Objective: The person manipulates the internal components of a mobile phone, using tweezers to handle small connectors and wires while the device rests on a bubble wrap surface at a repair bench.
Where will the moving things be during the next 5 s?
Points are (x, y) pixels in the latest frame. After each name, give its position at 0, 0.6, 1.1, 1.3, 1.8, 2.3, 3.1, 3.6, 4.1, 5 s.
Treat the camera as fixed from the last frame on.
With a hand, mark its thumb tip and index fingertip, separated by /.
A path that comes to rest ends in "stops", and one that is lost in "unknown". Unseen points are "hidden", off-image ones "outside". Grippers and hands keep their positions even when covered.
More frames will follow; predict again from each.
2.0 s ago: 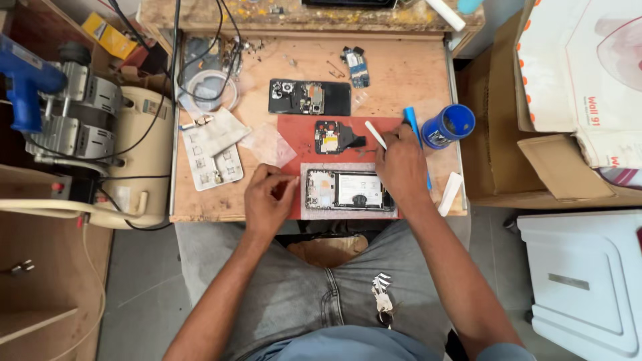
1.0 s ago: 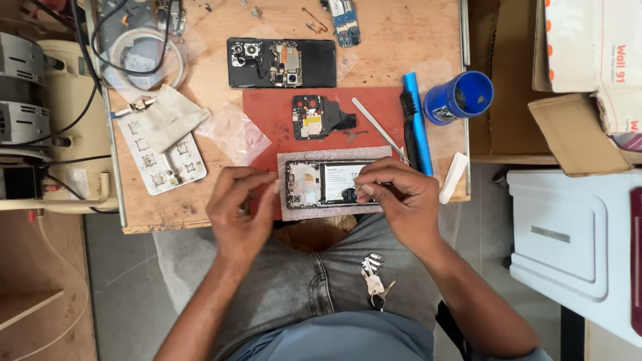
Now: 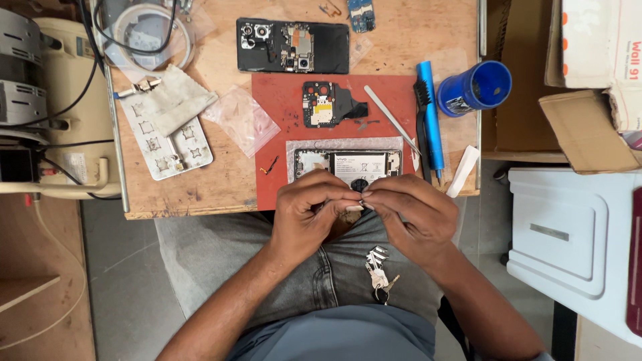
left hand: (352, 200)/(355, 194) (321, 211)/(325, 186) (327, 219)/(344, 180) (326, 215)/(344, 176) (332, 199)/(331, 181) (335, 186)/(332, 155) (326, 180)/(340, 171) (324, 181)/(340, 168) (323, 182)/(337, 166) (345, 173)/(338, 165)
right hand: (366, 199)/(369, 193) (366, 197)/(365, 190) (366, 201)/(369, 197) (367, 201)/(368, 196) (368, 193)/(369, 187) (358, 181)/(356, 171) (369, 177)/(353, 165) (375, 179)/(358, 169) (360, 177)/(358, 165) (358, 171)/(354, 163)

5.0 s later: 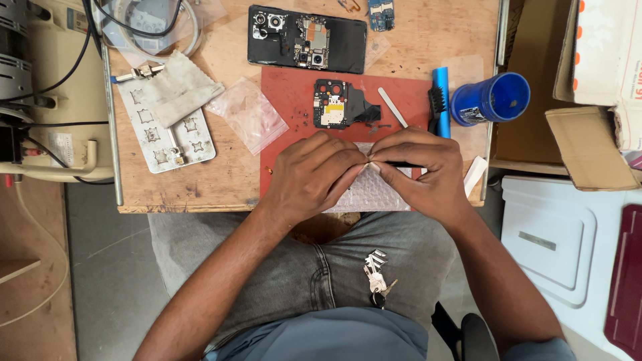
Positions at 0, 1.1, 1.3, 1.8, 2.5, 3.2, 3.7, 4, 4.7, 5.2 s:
left hand: (364, 166)/(358, 157) (353, 165)/(366, 155) (349, 168)/(361, 151) (353, 168)/(356, 156) (363, 162)/(362, 152) (365, 158)/(360, 154) (366, 157)/(361, 152) (366, 160)/(367, 154) (367, 162)/(366, 156) (360, 167)/(367, 160)
right hand: (376, 165)/(374, 157) (380, 168)/(379, 158) (382, 166)/(379, 157) (376, 165)/(375, 156) (376, 158)/(378, 150) (382, 162)/(377, 153) (389, 151)/(379, 145) (388, 152)/(379, 146) stops

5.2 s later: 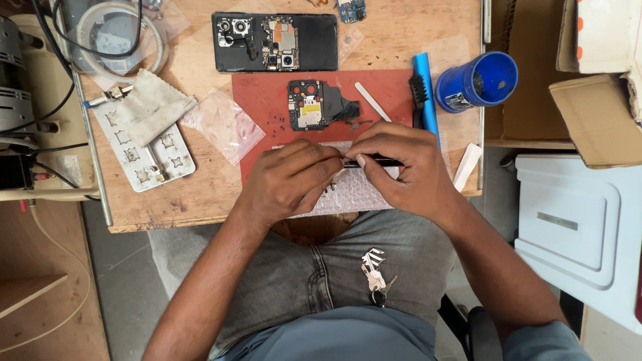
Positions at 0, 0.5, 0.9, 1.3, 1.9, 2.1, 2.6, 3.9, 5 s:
open phone frame with white battery: (351, 162) (351, 164) (346, 164) (340, 168) (336, 170) (333, 168) (326, 173) (336, 164) (324, 177)
left hand: (333, 171)/(337, 164) (334, 173)/(330, 171) (339, 171)/(325, 164) (331, 178)/(318, 167) (327, 182)/(312, 172) (327, 179)/(311, 169) (324, 176)/(319, 164) (316, 170)/(317, 167) (311, 207)/(283, 156)
right hand: (361, 156)/(351, 153) (363, 159)/(351, 157) (348, 168)/(348, 160) (382, 152)/(384, 141) (378, 167)/(380, 161) (366, 170)/(364, 163) (342, 179)/(335, 163) (352, 168)/(341, 158) (336, 203)/(338, 193)

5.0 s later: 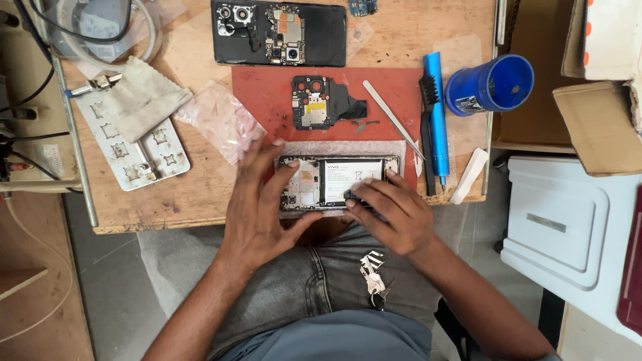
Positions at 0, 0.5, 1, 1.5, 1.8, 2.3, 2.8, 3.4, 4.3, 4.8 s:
open phone frame with white battery: (337, 183) (344, 184) (351, 184) (348, 184) (348, 184) (348, 184) (348, 184) (348, 184) (348, 184) (339, 182)
metal tweezers: (393, 119) (393, 119) (393, 119) (393, 119) (393, 119) (393, 119) (393, 119) (393, 119) (403, 122) (415, 215)
small black and orange flex cable: hidden (259, 176) (271, 168) (319, 201) (350, 222) (351, 220) (349, 224) (326, 224) (323, 225) (333, 213)
left hand: (322, 216)/(296, 163) (258, 187)/(244, 173) (270, 174)/(264, 171) (294, 205)/(288, 199) (333, 230)/(332, 225) (341, 225)/(344, 219) (351, 240)/(347, 217) (320, 228)/(312, 221) (321, 230)/(315, 223) (313, 242)/(313, 238)
right hand: (349, 212)/(352, 202) (371, 205)/(382, 192) (381, 200)/(391, 189) (387, 196)/(395, 185) (359, 228)/(363, 216) (354, 227)/(356, 217) (365, 228)/(366, 218) (425, 132)/(427, 121) (423, 147)/(429, 134) (373, 214)/(383, 207)

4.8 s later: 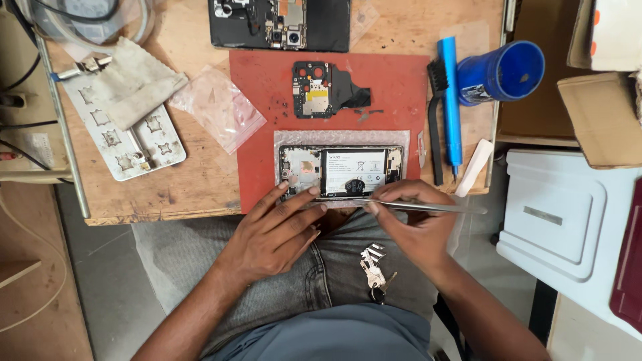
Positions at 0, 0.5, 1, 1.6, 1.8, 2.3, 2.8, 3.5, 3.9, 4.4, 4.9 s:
metal tweezers: (417, 206) (400, 216) (397, 218) (397, 221) (388, 223) (391, 220) (399, 218) (397, 220) stops
left hand: (314, 234)/(314, 230) (318, 238)/(321, 229) (319, 238)/(323, 226) (319, 238)/(327, 223) (320, 237)/(328, 222) (320, 237)/(328, 223) (321, 238)/(330, 224) (322, 236)/(335, 218) stops
right hand: (374, 205)/(385, 197) (362, 209)/(370, 202) (359, 209)/(366, 202) (358, 209)/(365, 203) (354, 215)/(360, 205) (354, 210)/(360, 202) (361, 208)/(368, 204) stops

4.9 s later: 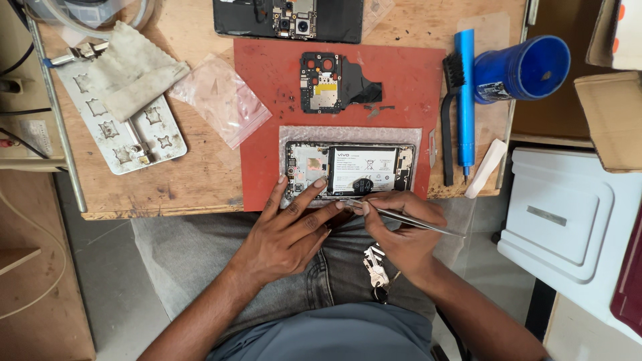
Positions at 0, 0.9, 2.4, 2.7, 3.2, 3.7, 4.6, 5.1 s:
metal tweezers: (406, 220) (406, 218) (410, 215) (418, 210) (400, 232) (376, 252) (409, 210) (430, 212)
small black and orange flex cable: (348, 204) (348, 205) (348, 204) (345, 208) (335, 229) (341, 235) (336, 201) (339, 202)
left hand: (326, 231)/(341, 211) (326, 231)/(339, 214) (324, 231)/(330, 219) (325, 234)/(327, 229) (330, 237)/(324, 230) (335, 242)/(334, 237) (327, 212)/(322, 210) (330, 210)/(326, 209)
right hand: (365, 204)/(376, 200) (366, 204)/(374, 198) (369, 204)/(375, 200) (383, 202)/(384, 202) (375, 221)/(377, 210) (344, 238)/(349, 227) (391, 197)/(394, 188) (412, 198)/(401, 194)

